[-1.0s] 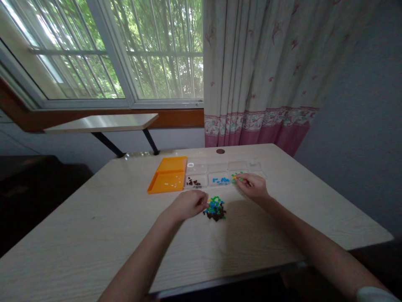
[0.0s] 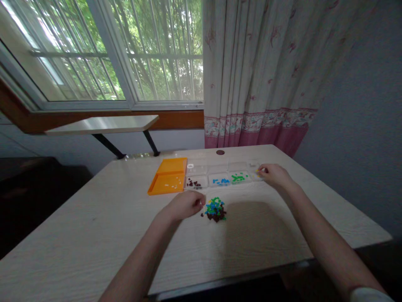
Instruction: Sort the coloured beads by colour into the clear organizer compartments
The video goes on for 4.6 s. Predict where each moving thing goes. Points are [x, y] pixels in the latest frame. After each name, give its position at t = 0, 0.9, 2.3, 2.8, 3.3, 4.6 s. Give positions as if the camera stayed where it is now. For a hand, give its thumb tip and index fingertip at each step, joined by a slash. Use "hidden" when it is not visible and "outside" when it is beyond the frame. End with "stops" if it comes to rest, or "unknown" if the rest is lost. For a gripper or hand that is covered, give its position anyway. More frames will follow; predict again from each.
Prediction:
white bead: hidden [215, 200] [199, 180] [199, 180] [176, 174] hidden
left hand: [200, 205]/[203, 207] [214, 200]/[214, 201] [197, 183]/[199, 181] [196, 182]/[197, 180] [176, 176]/[174, 180] [214, 202]/[216, 199]
right hand: [260, 172]/[259, 172] [219, 203]/[219, 202] [227, 199]/[222, 200] [226, 200]/[222, 199] [226, 199]/[223, 199] [220, 202]/[218, 197]

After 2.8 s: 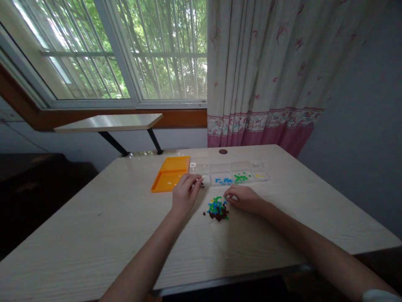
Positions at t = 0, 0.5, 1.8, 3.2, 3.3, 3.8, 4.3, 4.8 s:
white bead: [202, 179] [179, 172] hidden hidden hidden hidden hidden hidden
green bead: hidden hidden [220, 197] [235, 180] [235, 180] [244, 172] hidden hidden
brown bead: [204, 214] [204, 214] hidden hidden hidden [205, 206] [206, 205] [219, 197]
left hand: [200, 181]/[200, 179] [179, 174]/[177, 178] [216, 200]/[219, 198] [205, 211]/[201, 207] [205, 210]/[203, 206] [204, 208]/[204, 207] [204, 208]/[206, 208] [218, 196]/[217, 200]
right hand: [228, 199]/[225, 198] [228, 199]/[225, 198] [222, 201]/[221, 196] [236, 183]/[234, 180] [237, 183]/[235, 180] [246, 174]/[244, 171] [243, 178]/[240, 177] [222, 201]/[220, 198]

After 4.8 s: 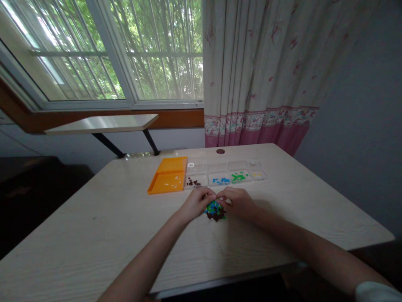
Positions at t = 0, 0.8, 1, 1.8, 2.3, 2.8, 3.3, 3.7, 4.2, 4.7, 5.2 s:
brown bead: [217, 197] [219, 196] [218, 195] [202, 181] [199, 180] hidden hidden hidden hidden hidden hidden
blue bead: hidden hidden hidden hidden hidden hidden hidden hidden [217, 197] [218, 196] [234, 179]
left hand: [215, 196]/[215, 200] [218, 199]/[217, 197] [218, 199]/[217, 195] [202, 184]/[202, 183] [198, 182]/[198, 179] [187, 182]/[188, 181] [201, 190]/[205, 189] [216, 200]/[218, 197] [215, 199]/[217, 196] [214, 200]/[215, 196] [217, 224]/[221, 217]
right hand: [220, 201]/[218, 198] [222, 198]/[220, 197] [222, 198]/[221, 197] [225, 204]/[222, 199] [226, 204]/[221, 204] [226, 203]/[223, 204] [225, 203]/[222, 202] [218, 196]/[219, 199] [219, 199]/[218, 195] [221, 198]/[220, 196] [235, 182]/[233, 179]

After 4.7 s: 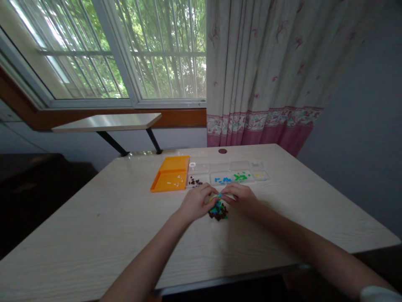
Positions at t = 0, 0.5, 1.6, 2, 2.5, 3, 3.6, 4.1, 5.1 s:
blue bead: [220, 195] [236, 179] hidden hidden hidden hidden hidden hidden hidden
brown bead: hidden hidden hidden hidden [218, 194] [220, 194] [207, 180] [198, 174] hidden
left hand: [216, 199]/[217, 196] [219, 224]/[223, 217] [217, 218]/[219, 218] [221, 205]/[221, 206] [220, 196]/[217, 194] [220, 196]/[218, 194] [206, 184]/[206, 183] [198, 179]/[197, 178] [221, 200]/[223, 199]
right hand: [223, 197]/[222, 195] [238, 182]/[235, 178] [233, 182]/[230, 182] [228, 189]/[225, 189] [222, 199]/[219, 197] [224, 196]/[222, 195] [231, 199]/[229, 200] [232, 200]/[228, 203] [224, 198]/[222, 196]

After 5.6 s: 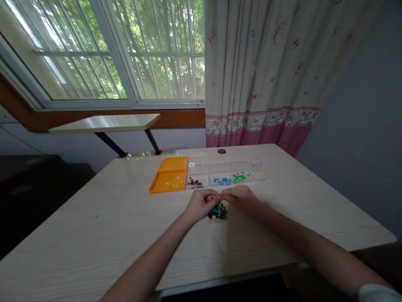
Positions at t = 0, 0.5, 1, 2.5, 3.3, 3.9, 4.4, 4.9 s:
green bead: [220, 196] [220, 196] [220, 196] [235, 179] [243, 169] hidden hidden hidden
left hand: [220, 197]/[220, 199] [222, 198]/[220, 199] [219, 196]/[219, 196] [207, 196]/[212, 193] [207, 196]/[209, 196] [219, 195]/[218, 195] stops
right hand: [223, 198]/[221, 196] [224, 197]/[220, 196] [224, 196]/[223, 195] [236, 183]/[234, 182] [245, 171]/[243, 169] [222, 195]/[221, 193] stops

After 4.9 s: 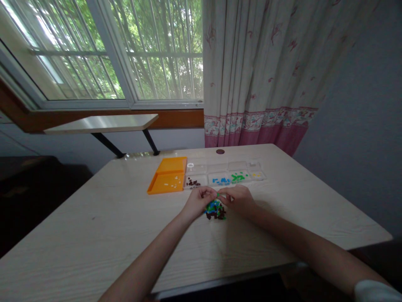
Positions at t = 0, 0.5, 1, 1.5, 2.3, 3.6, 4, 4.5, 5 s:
green bead: [217, 194] [226, 182] [230, 180] [232, 181] [244, 171] hidden hidden hidden hidden
left hand: [218, 195]/[217, 196] [207, 199]/[221, 196] [206, 198]/[214, 195] [205, 196]/[206, 199] [207, 192]/[207, 197] [217, 193]/[216, 192] [210, 192]/[213, 193] [210, 196]/[215, 196] [210, 196]/[214, 196]
right hand: [220, 197]/[219, 194] [228, 185]/[228, 182] [232, 183]/[231, 179] [233, 184]/[232, 181] [246, 172]/[246, 171] [221, 196]/[219, 195] [222, 201]/[220, 201] [223, 205]/[220, 204] [224, 205]/[221, 202]

